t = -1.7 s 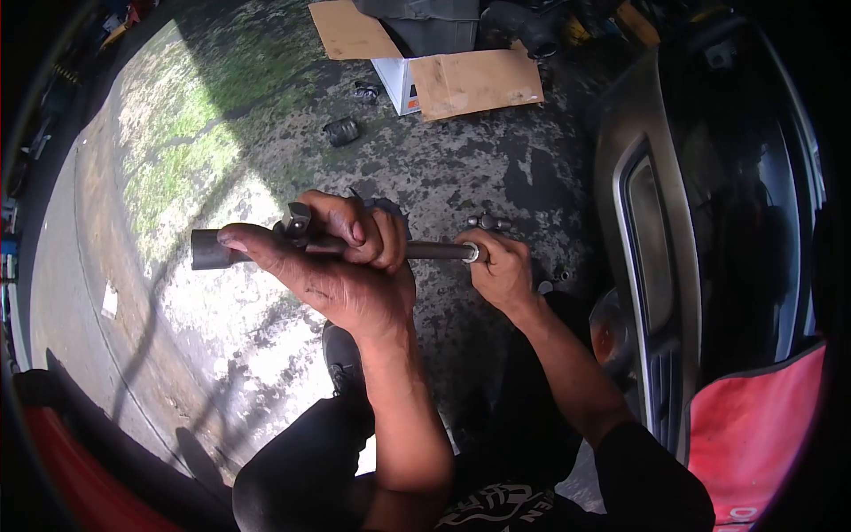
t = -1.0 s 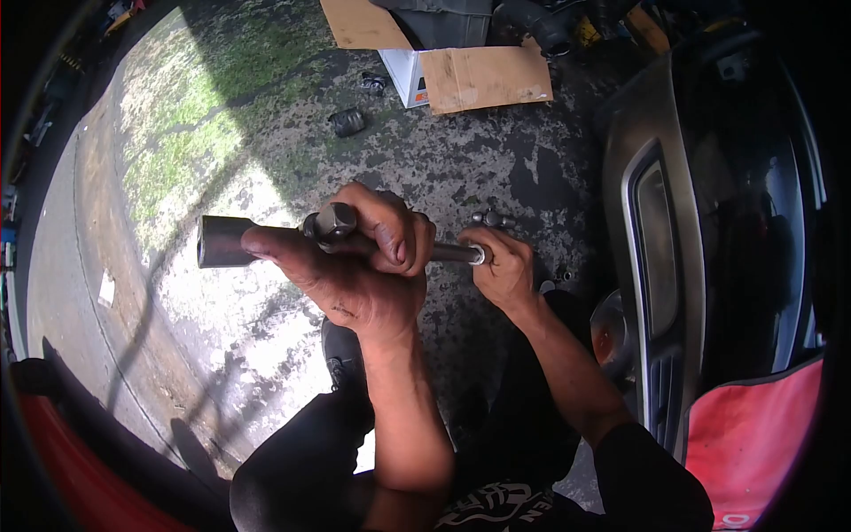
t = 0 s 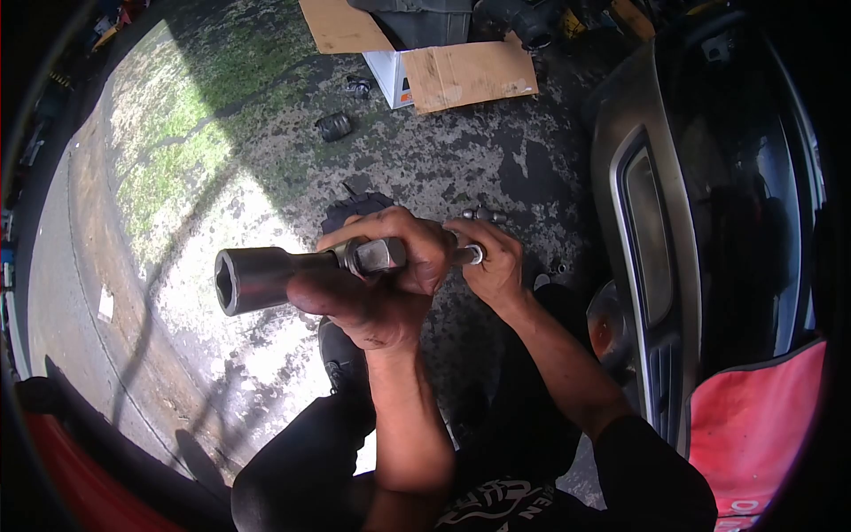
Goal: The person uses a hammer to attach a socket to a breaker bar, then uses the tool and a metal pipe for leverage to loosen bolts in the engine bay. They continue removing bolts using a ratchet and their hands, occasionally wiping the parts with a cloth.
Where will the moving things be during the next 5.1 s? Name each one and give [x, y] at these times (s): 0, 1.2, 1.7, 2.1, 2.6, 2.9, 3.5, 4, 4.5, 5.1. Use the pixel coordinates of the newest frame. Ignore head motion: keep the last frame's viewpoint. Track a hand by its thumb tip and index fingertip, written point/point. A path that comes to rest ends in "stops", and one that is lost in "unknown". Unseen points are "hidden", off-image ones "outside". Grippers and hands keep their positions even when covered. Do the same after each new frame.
steel breaker bar with socket: [366, 262] [456, 194] [434, 196] [417, 194] [377, 192] [377, 191] [389, 192] [393, 176] hidden hidden
thin steel socket wrench: [476, 254] [463, 239] [452, 242] [429, 238] [400, 240] [407, 248] stops
ball-peen hammer: [485, 218] [485, 218] [485, 218] [485, 218] [485, 218] [482, 221] [479, 184] [465, 126] [440, 133] [422, 160]
left hand: [245, 309]/[404, 277] [469, 170]/[474, 192] [453, 171]/[451, 164] [433, 169]/[430, 171] [373, 168]/[400, 190] [378, 165]/[400, 195] [406, 162]/[410, 194] [445, 159]/[434, 165] [440, 177]/[432, 168] [439, 173]/[427, 167]
right hand: [467, 240]/[453, 221] [422, 239]/[431, 236] [419, 249]/[426, 233] [408, 243]/[406, 235] [393, 254]/[392, 234] [474, 239]/[483, 208] [489, 202]/[493, 183] [552, 223]/[552, 100] [534, 228]/[527, 112] [506, 237]/[486, 154]

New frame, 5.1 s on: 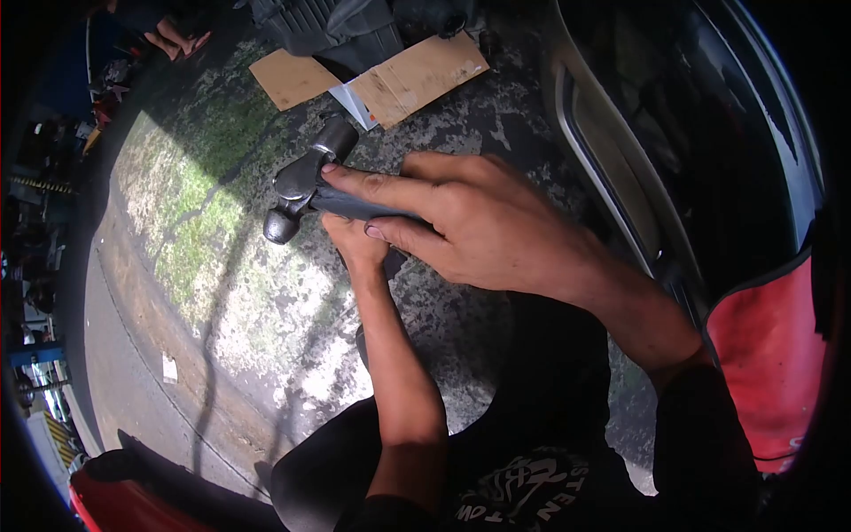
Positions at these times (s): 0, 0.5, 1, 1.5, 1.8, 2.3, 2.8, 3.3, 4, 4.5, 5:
steel breaker bar with socket: hidden hidden hidden hidden hidden hidden [329, 220] [326, 230] [349, 251] [402, 252] [423, 255]
thin steel socket wrench: [396, 252] [396, 252] [396, 252] [396, 252] [396, 252] [396, 252] [396, 252] [396, 252] [515, 212] [573, 297] [579, 296]
ball-peen hammer: [332, 193] [247, 165] [325, 200] [334, 197] [314, 186] [279, 190] [359, 140] [448, 238] [485, 253] stops
left hand: [375, 188]/[369, 185] [375, 194]/[370, 191] [370, 192]/[365, 188] [373, 195]/[367, 194] [376, 197]/[370, 196] [355, 202]/[355, 202] [338, 186]/[355, 205] [331, 194]/[352, 216] [317, 217]/[354, 223] [395, 212]/[414, 231] [406, 218]/[433, 233]
right hand: [381, 232]/[349, 179] [340, 235]/[288, 153] [376, 242]/[330, 192] [387, 230]/[340, 173] [397, 228]/[357, 170] [367, 239]/[315, 179] [419, 189]/[394, 130] [434, 241]/[430, 212] [489, 179]/[498, 188] [554, 269]/[558, 268] [586, 274]/[578, 283]

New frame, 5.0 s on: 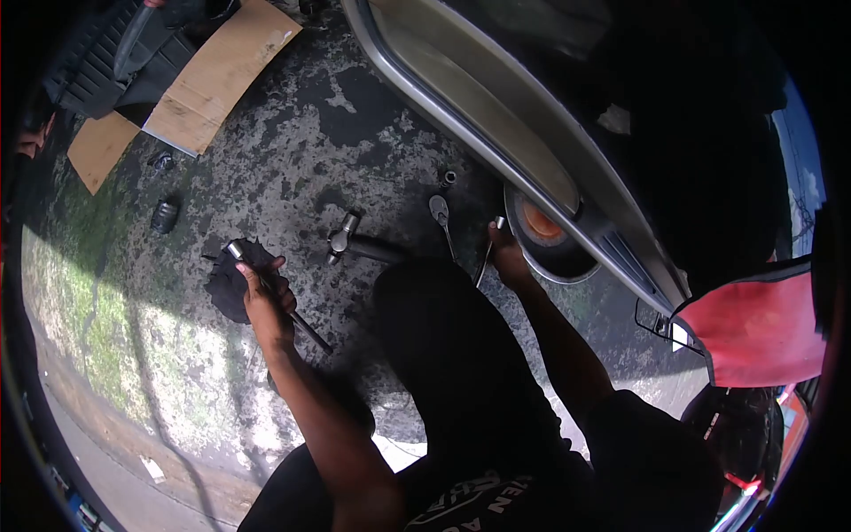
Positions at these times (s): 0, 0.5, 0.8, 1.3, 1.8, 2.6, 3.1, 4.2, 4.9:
steel breaker bar with socket: [277, 295] [264, 289] [257, 286] [263, 288] [243, 256] outside outside [704, 459] [723, 427]
thin steel socket wrench: [488, 255] [464, 231] [452, 235] [456, 247] [613, 344] hidden hidden [743, 415] [733, 427]
left hand: [237, 264]/[281, 261] [206, 278]/[241, 250] [203, 272]/[244, 260] [251, 249]/[277, 255] [252, 243]/[271, 277] outside outside [707, 462]/[699, 465] [728, 432]/[724, 425]
right hand: [488, 228]/[483, 238] [473, 208]/[451, 216] [443, 236]/[434, 228] [429, 215]/[439, 205] [499, 302]/[500, 294] [758, 460]/[750, 465] [778, 429]/[775, 425] [732, 413]/[726, 412] [722, 427]/[716, 424]

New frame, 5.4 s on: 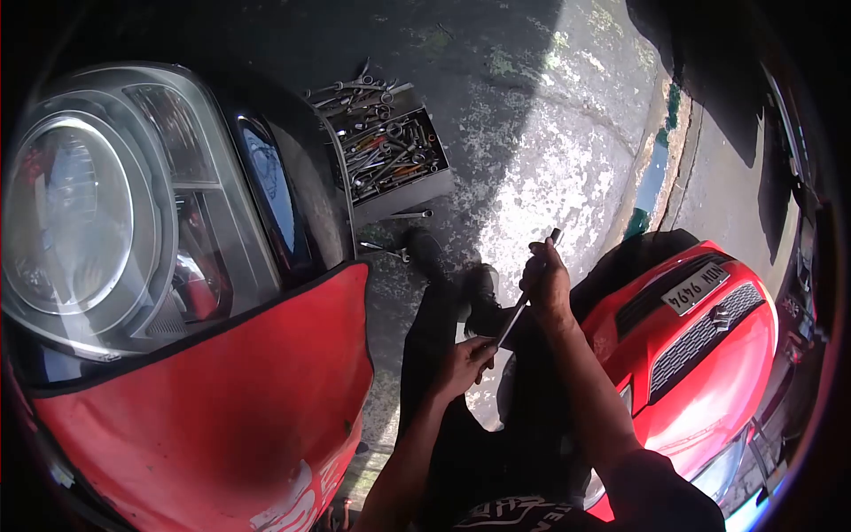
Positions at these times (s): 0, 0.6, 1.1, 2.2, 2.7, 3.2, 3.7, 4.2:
steel breaker bar with socket: [527, 293] [474, 237] [460, 206] [464, 200] [465, 195] [474, 196] [522, 158] [629, 450]
thin steel socket wrench: [481, 354] [437, 243] hidden hidden hidden hidden hidden hidden
steel socket extension bar: hidden hidden hidden hidden hidden [376, 162] [485, 182] [481, 529]
left hand: [494, 347]/[498, 348] [443, 235]/[444, 248] [456, 198]/[457, 211] [375, 189]/[360, 190] [357, 187]/[342, 189] [383, 156]/[376, 160] [492, 185]/[497, 189] outside/[481, 518]
right hand: [542, 242]/[530, 249] [464, 237]/[468, 236] [452, 206]/[456, 202] [454, 199]/[462, 204] [455, 194]/[463, 200] [457, 182]/[465, 195] [510, 159]/[508, 160] [555, 511]/[531, 475]

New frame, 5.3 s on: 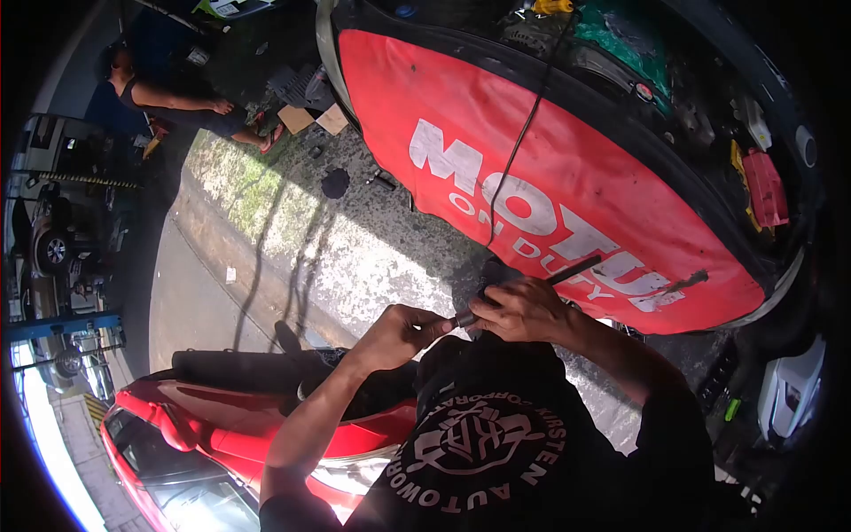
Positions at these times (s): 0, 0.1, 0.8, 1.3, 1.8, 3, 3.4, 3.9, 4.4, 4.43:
steel breaker bar with socket: [532, 287] [511, 258] [374, 154] [357, 101] [370, 13] [469, 32] [469, 49] [469, 48] outside outside
steel socket extension bar: [436, 326] [415, 298] [292, 145] [307, 93] [283, 10] [455, 24] [455, 43] [454, 42] outside outside
left hand: [447, 327]/[446, 326] [427, 299]/[427, 303] [265, 127]/[296, 130] [319, 107]/[339, 95] [315, 17]/[331, 16] [467, 34]/[475, 36] [471, 51]/[482, 52] [472, 48]/[482, 52] outside outside
right hand: [477, 324]/[484, 308] [458, 300]/[460, 279] [319, 161]/[337, 161] [312, 88]/[333, 87] [324, 15]/outside [492, 25]/[505, 20] [487, 33]/[500, 25] [487, 33]/[500, 24] [485, 25]/[492, 17] [484, 24]/[490, 16]

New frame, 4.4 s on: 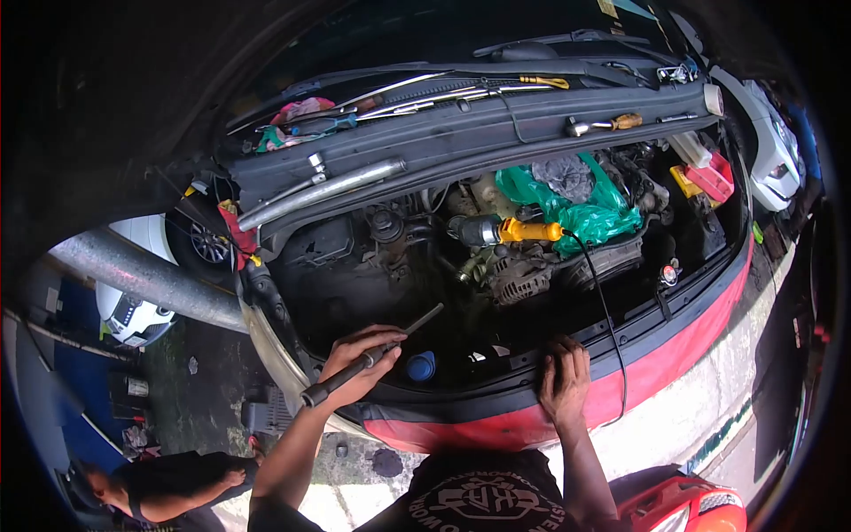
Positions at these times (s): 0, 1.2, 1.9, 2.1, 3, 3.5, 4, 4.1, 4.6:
steel breaker bar with socket: [407, 331] [361, 526] outside outside [416, 491] stops
steel socket extension bar: [338, 379] [273, 523] [358, 519] [380, 512] [405, 478] [394, 484] [398, 478] [398, 478] [389, 480]
short chrome socket: hidden hidden hidden hidden [414, 422] [414, 422] [437, 402] [438, 402] [428, 418]
left hand: [398, 352]/[403, 338] [292, 531]/[328, 516] [360, 531]/outside [381, 523]/[394, 525] [406, 483]/[417, 481] [398, 488]/[408, 485] [402, 483]/[411, 480] [403, 482]/[412, 479] [394, 486]/[405, 483]
right hand: [553, 358]/[553, 345] [409, 530]/[409, 516] [423, 503]/[428, 496] [435, 491]/[441, 489] [407, 450]/[408, 448] [421, 439]/[422, 437] [443, 396]/[449, 389] [442, 397]/[450, 388] [436, 430]/[441, 427]

